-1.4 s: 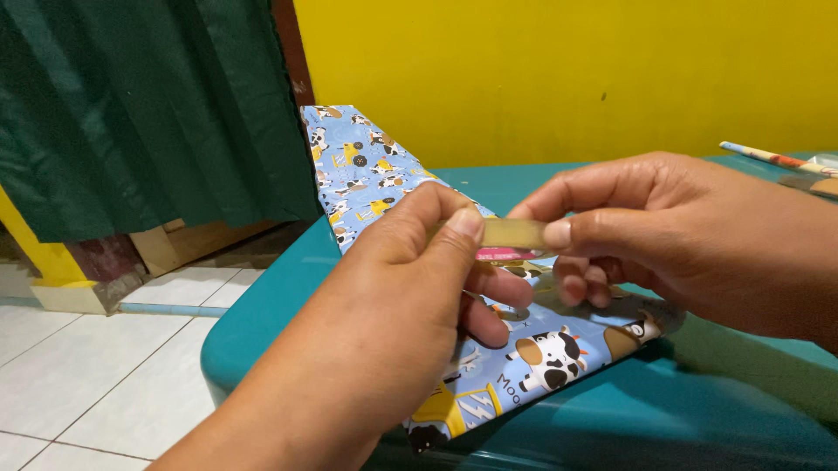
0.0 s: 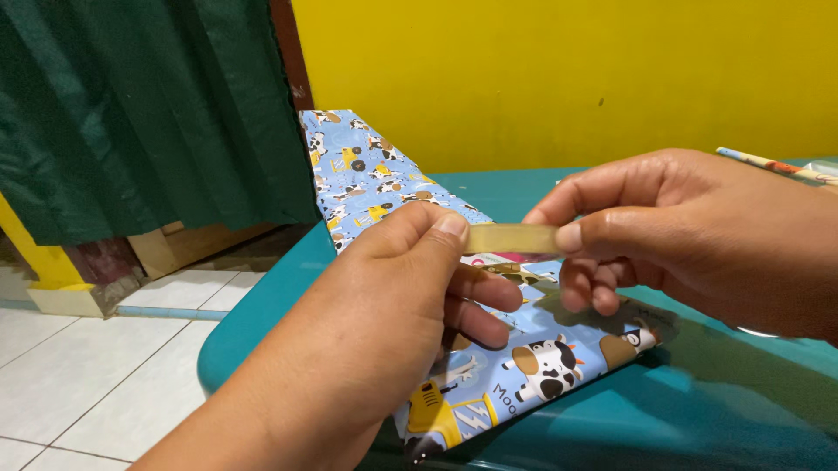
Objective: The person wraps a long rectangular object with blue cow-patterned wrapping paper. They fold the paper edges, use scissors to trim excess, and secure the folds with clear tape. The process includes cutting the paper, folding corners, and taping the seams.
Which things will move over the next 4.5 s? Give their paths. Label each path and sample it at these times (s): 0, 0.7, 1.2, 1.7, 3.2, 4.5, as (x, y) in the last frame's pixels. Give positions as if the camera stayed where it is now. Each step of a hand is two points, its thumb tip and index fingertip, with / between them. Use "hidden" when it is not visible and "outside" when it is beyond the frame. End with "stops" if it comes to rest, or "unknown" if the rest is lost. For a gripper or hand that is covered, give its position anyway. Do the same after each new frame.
roll of clear tape: (511, 245) (504, 244) (486, 247) (488, 235) (488, 232) (528, 176)
left hand: (448, 227)/(488, 264) (436, 213)/(477, 247) (514, 243)/(488, 265) (464, 218)/(485, 268) (422, 220)/(419, 205) (475, 184)/(517, 223)
right hand: (566, 239)/(548, 235) (577, 242)/(541, 232) (546, 239)/(534, 210) (565, 223)/(542, 217) (542, 230)/(525, 231) (609, 111)/(546, 165)

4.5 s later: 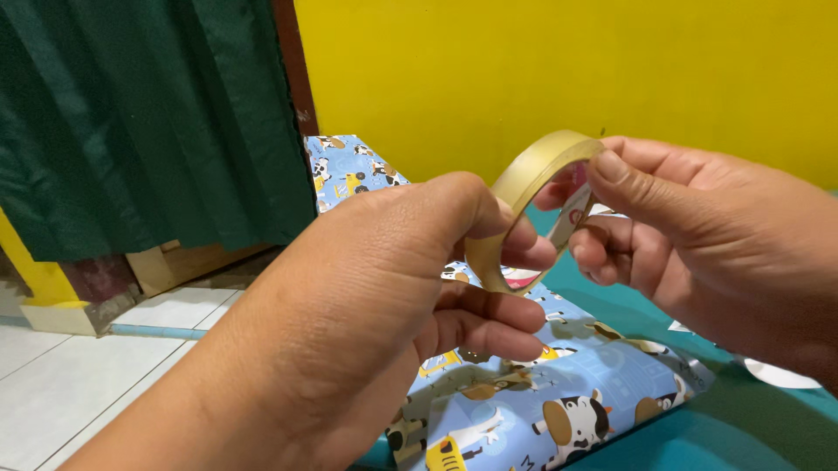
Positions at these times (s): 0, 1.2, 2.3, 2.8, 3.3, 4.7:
roll of clear tape: (537, 212) (507, 240) (499, 245) (486, 200) (510, 244) (511, 260)
left hand: (490, 220)/(527, 257) (475, 197)/(458, 233) (485, 193)/(461, 230) (381, 139)/(415, 202) (457, 202)/(468, 234) (500, 209)/(497, 251)
right hand: (612, 155)/(553, 201) (584, 226)/(560, 232) (593, 241)/(559, 225) (612, 194)/(551, 210) (597, 227)/(572, 230) (571, 250)/(553, 240)

